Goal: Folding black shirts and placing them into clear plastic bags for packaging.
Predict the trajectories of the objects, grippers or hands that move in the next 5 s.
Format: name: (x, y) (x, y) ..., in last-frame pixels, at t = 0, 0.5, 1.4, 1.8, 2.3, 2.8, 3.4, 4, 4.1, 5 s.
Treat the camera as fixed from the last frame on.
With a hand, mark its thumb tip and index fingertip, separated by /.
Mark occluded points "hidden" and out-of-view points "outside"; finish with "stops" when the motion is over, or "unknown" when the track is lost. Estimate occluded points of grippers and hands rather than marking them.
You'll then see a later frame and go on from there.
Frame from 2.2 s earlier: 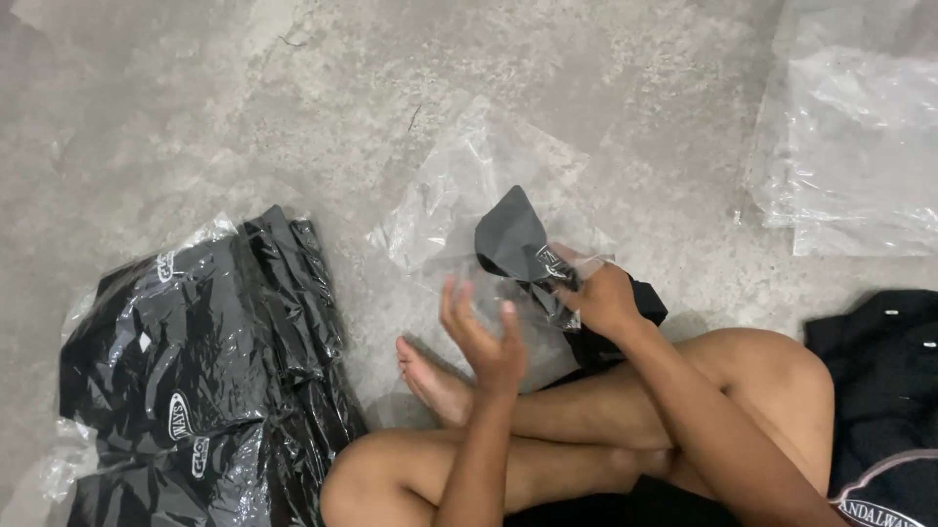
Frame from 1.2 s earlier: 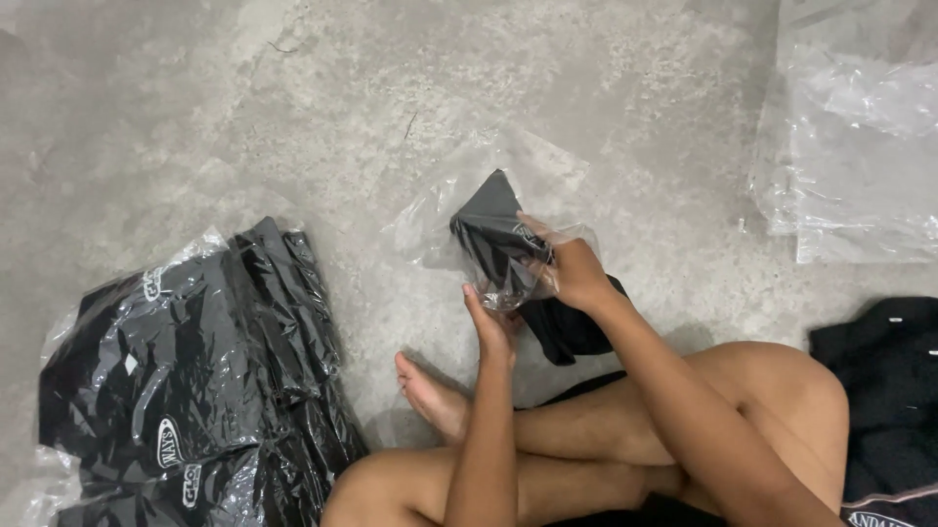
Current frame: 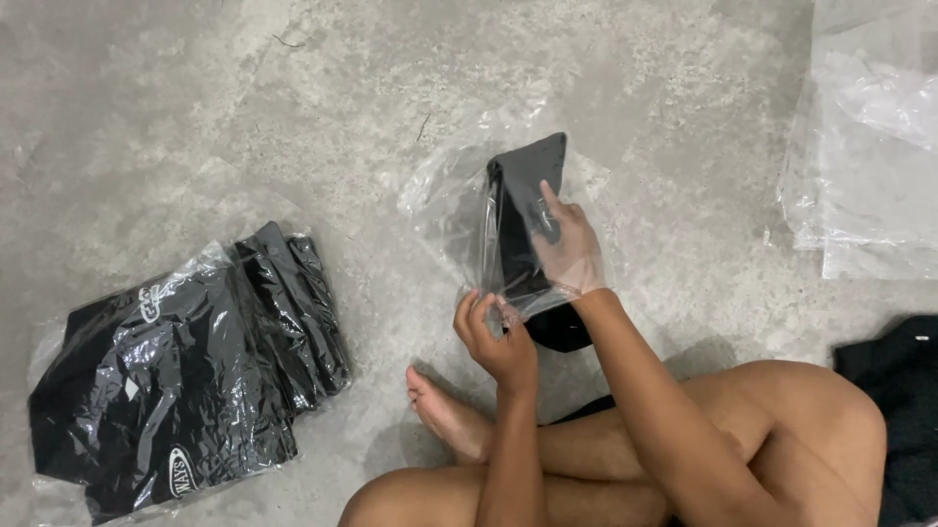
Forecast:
folded black shirt: (531, 237) (547, 224) (537, 255) (537, 271) (537, 275) (528, 270) (564, 257) (568, 254) (565, 251) (544, 239)
clear plastic bag: (506, 217) (526, 214) (528, 244) (538, 263) (536, 272) (528, 267) (561, 254) (567, 254) (565, 254) (544, 244)
left hand: (497, 302)/(494, 297) (541, 315)/(553, 295) (536, 304)/(567, 306) (479, 292)/(457, 293) (463, 294)/(446, 294) (492, 307)/(436, 308) (503, 310)/(467, 303) (550, 326)/(505, 306) (547, 324)/(503, 304) (502, 321)/(484, 315)
right hand: (535, 237)/(544, 185) (556, 222)/(544, 173) (537, 234)/(523, 194) (526, 271)/(508, 242) (506, 303)/(484, 275) (464, 293)/(449, 255) (512, 265)/(502, 232) (566, 258)/(602, 216) (553, 269)/(586, 221) (637, 256)/(646, 243)

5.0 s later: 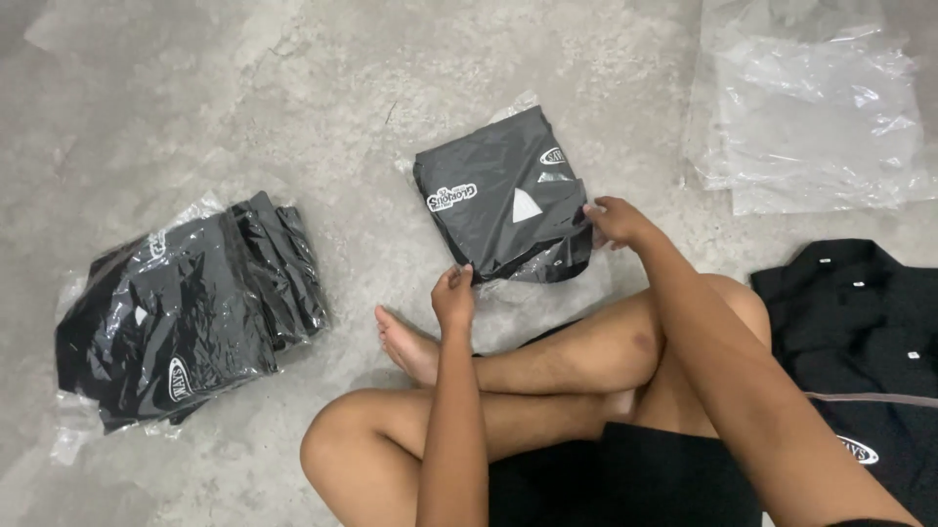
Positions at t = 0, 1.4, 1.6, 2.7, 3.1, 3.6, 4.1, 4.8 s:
left hand: (468, 268)/(456, 269) (459, 276)/(446, 282) (461, 286)/(466, 294) (461, 303)/(460, 295) (449, 291)/(458, 292) (440, 297)/(432, 287) (454, 293)/(433, 278) (472, 284)/(459, 279)
right hand: (585, 209)/(596, 201) (590, 249)/(591, 246) (590, 252)/(597, 246) (594, 256)/(605, 251) (604, 263)/(608, 257) (621, 220)/(620, 221) (604, 245)/(606, 238) (548, 243)/(579, 229)

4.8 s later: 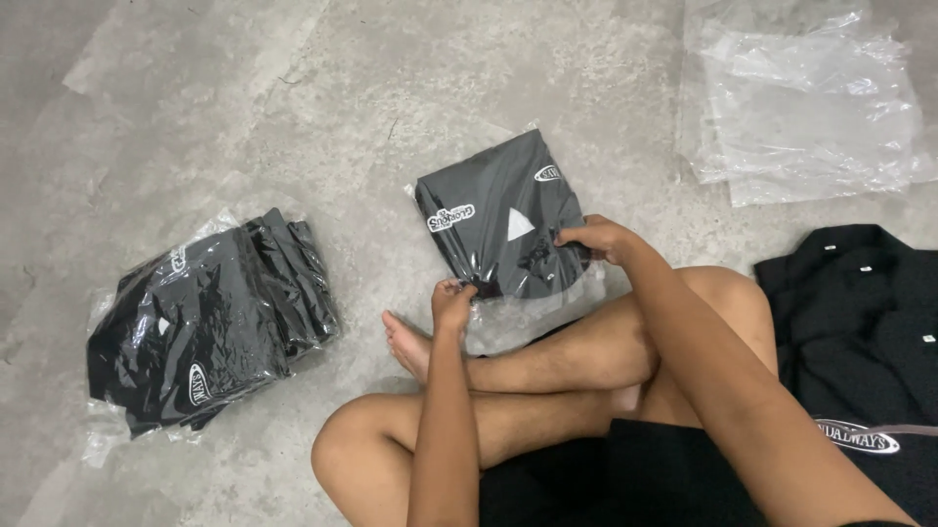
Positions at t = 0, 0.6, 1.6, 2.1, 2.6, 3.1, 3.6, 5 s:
folded black shirt: (501, 215) (526, 162) (490, 235) (482, 222) stops
clear plastic bag: (501, 218) (526, 162) (490, 238) (483, 225) stops
left hand: (473, 288)/(461, 283) (504, 284)/(519, 272) (484, 349)/(488, 324) (493, 306)/(492, 292) (469, 308)/(473, 292) (472, 308)/(471, 308) (483, 322)/(479, 318) (504, 326)/(508, 318)
right hand: (540, 241)/(573, 228) (507, 252)/(515, 223) (559, 318)/(550, 309) (557, 294)/(543, 278) (537, 279)/(529, 271) (534, 280)/(537, 275) (555, 318)/(547, 311) (554, 321)/(545, 302)

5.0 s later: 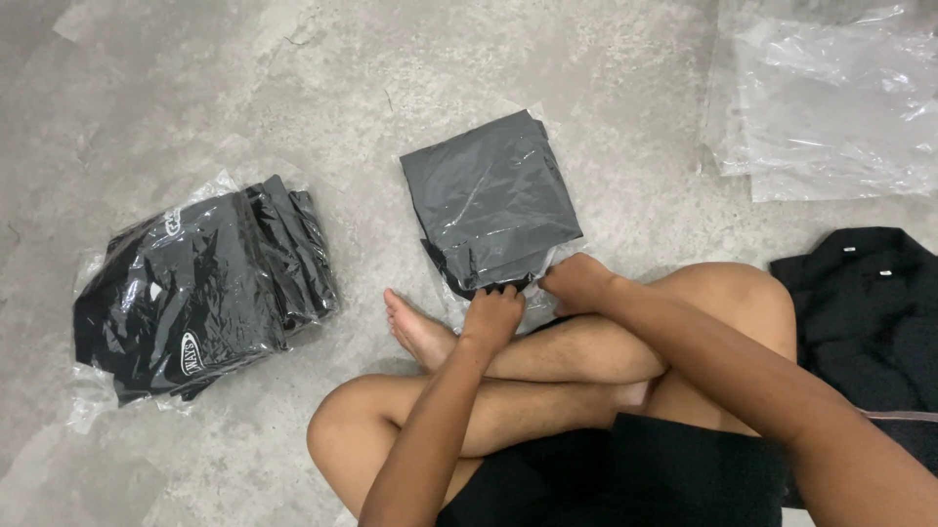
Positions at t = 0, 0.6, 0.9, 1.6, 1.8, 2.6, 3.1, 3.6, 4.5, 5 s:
left hand: (508, 311)/(513, 303) (523, 280)/(526, 259) (522, 295)/(521, 277) (505, 283)/(507, 284) (503, 282)/(504, 280) (481, 297)/(480, 301) (476, 302)/(478, 305) (469, 304)/(470, 303) (449, 291)/(452, 287) (455, 318)/(463, 313)
right hand: (560, 308)/(552, 288) (565, 284)/(555, 285) (563, 280)/(550, 279) (541, 267)/(541, 264) (543, 264)/(546, 262) (555, 260)/(561, 255) (560, 250)/(564, 247) (569, 257)/(572, 255) (585, 239)/(587, 240) (593, 254)/(594, 255)

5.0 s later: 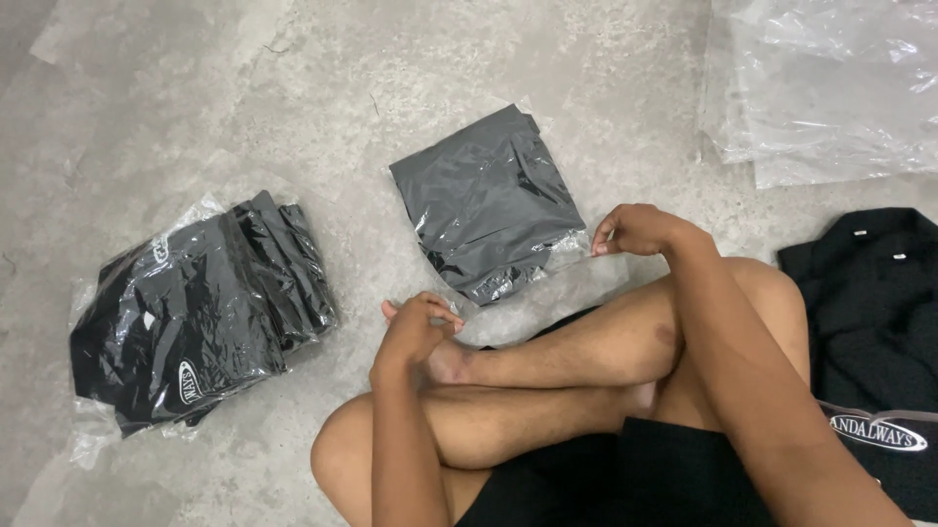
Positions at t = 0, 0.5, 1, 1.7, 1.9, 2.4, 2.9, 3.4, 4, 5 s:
folded black shirt: (487, 201) (489, 190) (485, 184) (485, 177) (484, 176) (485, 175) (485, 174) (484, 170) (483, 171) (477, 162)
clear plastic bag: (487, 203) (489, 193) (485, 187) (485, 180) (484, 179) (485, 178) (485, 177) (484, 172) (483, 172) (477, 162)
left hand: (454, 328)/(462, 321) (456, 297)/(456, 297) (446, 285)/(450, 286) (445, 274)/(436, 268) (443, 277)/(442, 273) (448, 271)/(443, 266) (461, 271)/(419, 239) (515, 280)/(513, 257) (508, 255)/(508, 251) (503, 236)/(418, 221)
right hand: (593, 253)/(594, 253) (596, 214)/(598, 218) (585, 221)/(588, 225) (583, 222)/(584, 210) (584, 217)/(583, 207) (582, 216)/(582, 211) (576, 209)/(589, 174) (545, 263)/(547, 260) (537, 238)/(538, 238) (535, 228)/(541, 207)

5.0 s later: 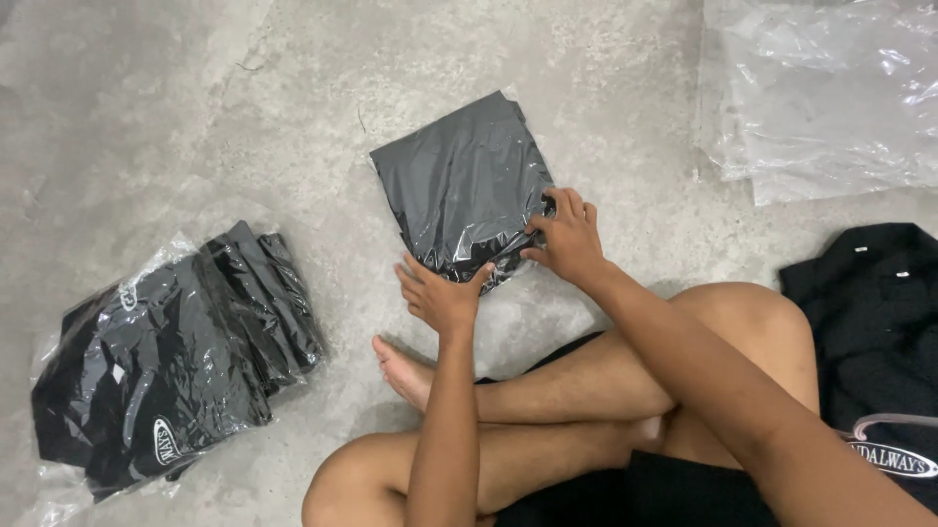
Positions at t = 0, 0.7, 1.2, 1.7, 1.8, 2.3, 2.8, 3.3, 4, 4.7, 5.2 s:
folded black shirt: (465, 190) (484, 225) (492, 245) (498, 245) (502, 246) (571, 239) (543, 254) (526, 256) (485, 253) outside (273, 526)
clear plastic bag: (465, 190) (484, 225) (492, 245) (498, 245) (502, 246) (571, 239) (540, 254) (526, 256) (485, 253) outside (273, 526)
left hand: (495, 267)/(405, 254) (500, 300)/(420, 280) (480, 304)/(426, 296) (479, 307)/(437, 297) (481, 306)/(442, 296) (473, 291)/(464, 309) (441, 303)/(437, 308) (477, 293)/(452, 290) (432, 325)/(411, 291) outside outside
right hand: (527, 255)/(532, 233) (535, 294)/(563, 239) (530, 317)/(571, 242) (531, 323)/(523, 277) (528, 324)/(524, 277) (510, 318)/(552, 284) (533, 259)/(527, 223) (560, 233)/(592, 212) (542, 237)/(545, 207) outside (318, 524)/(308, 481)

